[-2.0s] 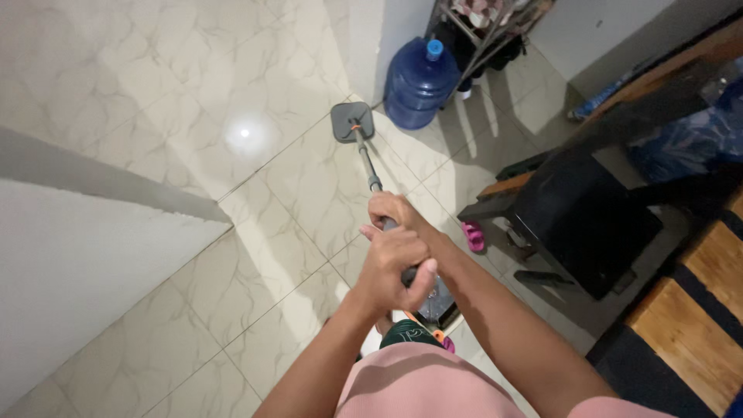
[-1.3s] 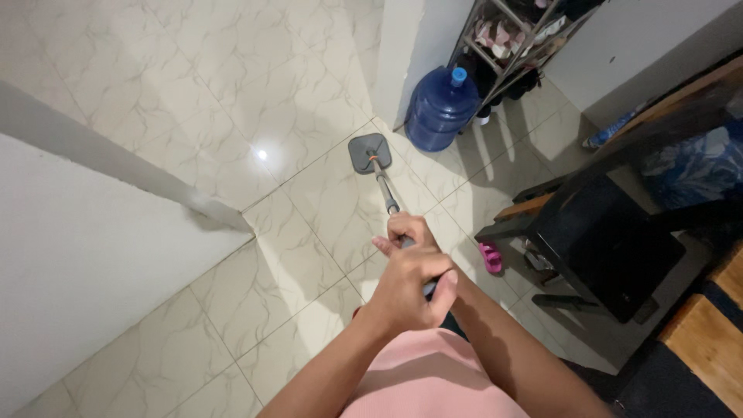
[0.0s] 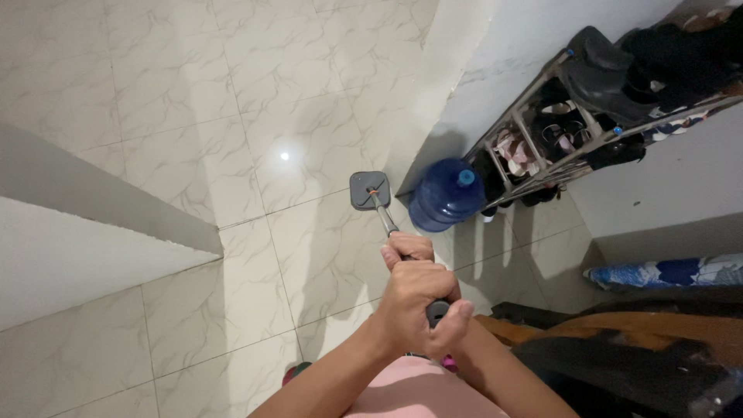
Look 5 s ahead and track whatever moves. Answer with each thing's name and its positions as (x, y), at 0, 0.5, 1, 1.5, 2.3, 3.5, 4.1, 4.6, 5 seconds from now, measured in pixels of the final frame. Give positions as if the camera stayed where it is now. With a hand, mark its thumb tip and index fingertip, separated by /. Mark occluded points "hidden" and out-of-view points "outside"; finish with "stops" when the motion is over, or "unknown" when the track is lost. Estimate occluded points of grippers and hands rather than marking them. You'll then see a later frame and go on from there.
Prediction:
gray flat mop with square head: (384, 217) (330, 262) (277, 299) (279, 302) (297, 318) (361, 364) (332, 414) outside outside
left hand: (462, 307)/(446, 309) (366, 388)/(356, 387) outside outside outside outside outside outside outside
right hand: (390, 255)/(405, 258) (332, 301)/(343, 302) (277, 334)/(296, 346) (276, 334)/(291, 344) (294, 341)/(312, 346) (350, 408)/(367, 409) outside outside outside

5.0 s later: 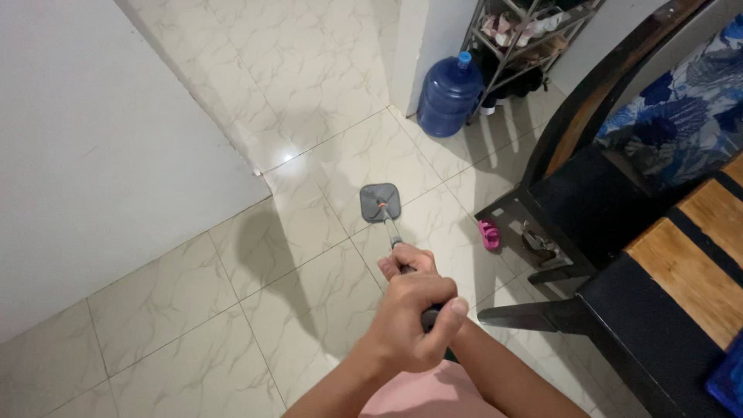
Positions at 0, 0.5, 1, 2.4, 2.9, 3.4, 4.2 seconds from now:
gray flat mop with square head: (391, 230) (403, 171) (404, 135) (413, 268) (378, 138) (373, 146) (453, 337)
left hand: (457, 307)/(445, 319) (467, 253)/(458, 253) (452, 206)/(448, 204) (539, 375)/(521, 378) (459, 195)/(452, 199) (451, 201)/(445, 206) outside
right hand: (378, 261)/(400, 263) (402, 220)/(412, 222) (406, 201)/(410, 184) (418, 306)/(440, 317) (395, 193)/(408, 187) (392, 212)/(404, 195) (470, 357)/(477, 347)

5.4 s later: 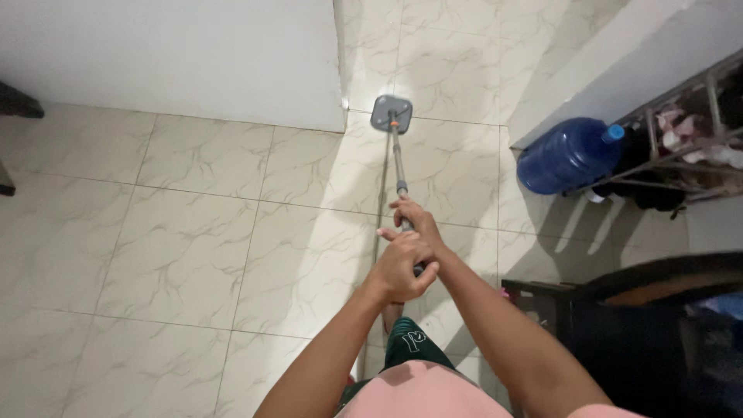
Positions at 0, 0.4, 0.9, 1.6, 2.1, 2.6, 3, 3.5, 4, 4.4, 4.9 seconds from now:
gray flat mop with square head: (399, 167) (331, 337) (286, 409) (376, 191) (322, 239) (107, 388) (270, 320) (419, 235) (335, 288) outside outside
left hand: (435, 270)/(426, 270) outside outside (403, 294)/(392, 292) (304, 352)/(293, 342) outside outside (373, 332)/(364, 320) (260, 396)/(258, 382) outside outside
right hand: (380, 234)/(403, 225) (313, 367)/(351, 378) (291, 417)/outside (359, 248)/(375, 243) (307, 271)/(321, 281) (111, 407)/outside (246, 345)/(250, 364) (382, 279)/(385, 279) (285, 308)/(298, 328) (147, 410)/outside outside

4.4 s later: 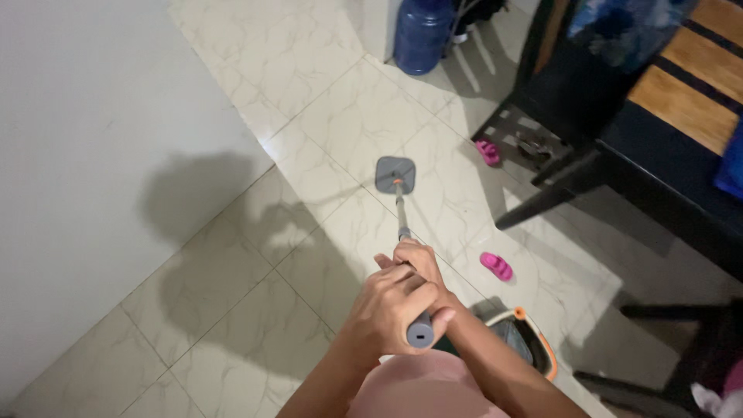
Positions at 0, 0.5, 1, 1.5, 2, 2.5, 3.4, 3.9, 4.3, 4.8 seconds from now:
gray flat mop with square head: (402, 215) (418, 242) (442, 120) (446, 99) (427, 227) (442, 230) (460, 160) (446, 204) (456, 190) (449, 223)
left hand: (445, 311)/(428, 303) (496, 367)/(464, 363) (484, 207)/(467, 209) (469, 167)/(458, 166) (455, 331)/(436, 328) (495, 376)/(461, 365) (493, 243)/(480, 246) (485, 303)/(469, 307) (490, 288)/(475, 288) (498, 334)/(479, 334)
right hand: (382, 259)/(412, 267) (400, 272)/(423, 286) (425, 173)/(441, 174) (421, 153)/(437, 154) (397, 255)/(422, 276) (419, 259)/(433, 284) (438, 195)/(452, 207) (426, 231)/(438, 236) (437, 222)/(450, 224) (432, 258)/(442, 263)

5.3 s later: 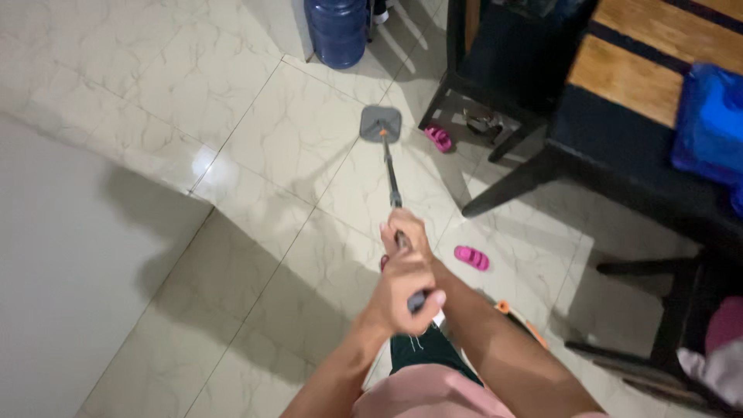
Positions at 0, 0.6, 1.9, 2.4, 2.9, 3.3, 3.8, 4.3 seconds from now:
gray flat mop with square head: (391, 179) (401, 76) (394, 176) (415, 56) (400, 115) (380, 231) (418, 323) outside
left hand: (439, 296)/(424, 294) (432, 153)/(423, 154) (408, 296)/(400, 295) (421, 124)/(418, 126) (422, 192)/(415, 198) (400, 354)/(395, 355) outside outside
right hand: (383, 224)/(400, 235) (389, 144)/(394, 128) (373, 233)/(387, 238) (388, 119)/(401, 108) (384, 168)/(399, 169) (371, 284)/(381, 286) (397, 363)/(411, 369) outside

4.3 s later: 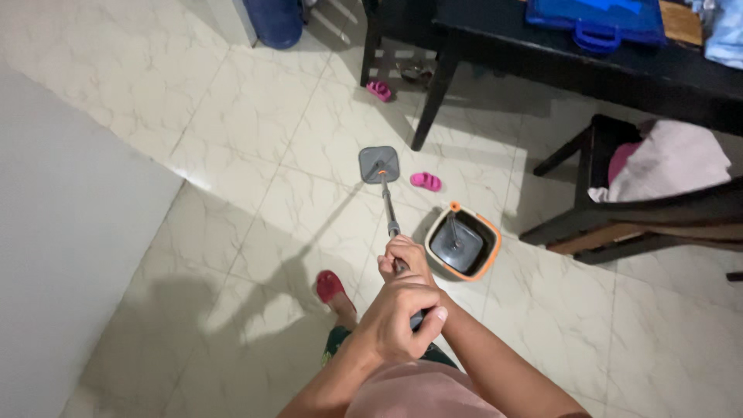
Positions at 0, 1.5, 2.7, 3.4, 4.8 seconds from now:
gray flat mop with square head: (389, 211) (380, 191) (364, 128) (387, 181) (349, 122)
left hand: (442, 313)/(424, 321) (423, 292)/(408, 294) (395, 219)/(381, 222) (424, 280)/(411, 282) (391, 214)/(381, 215)
right hand: (379, 259)/(397, 264) (370, 242)/(385, 250) (357, 184)/(369, 191) (372, 240)/(391, 238) (348, 199)/(357, 183)

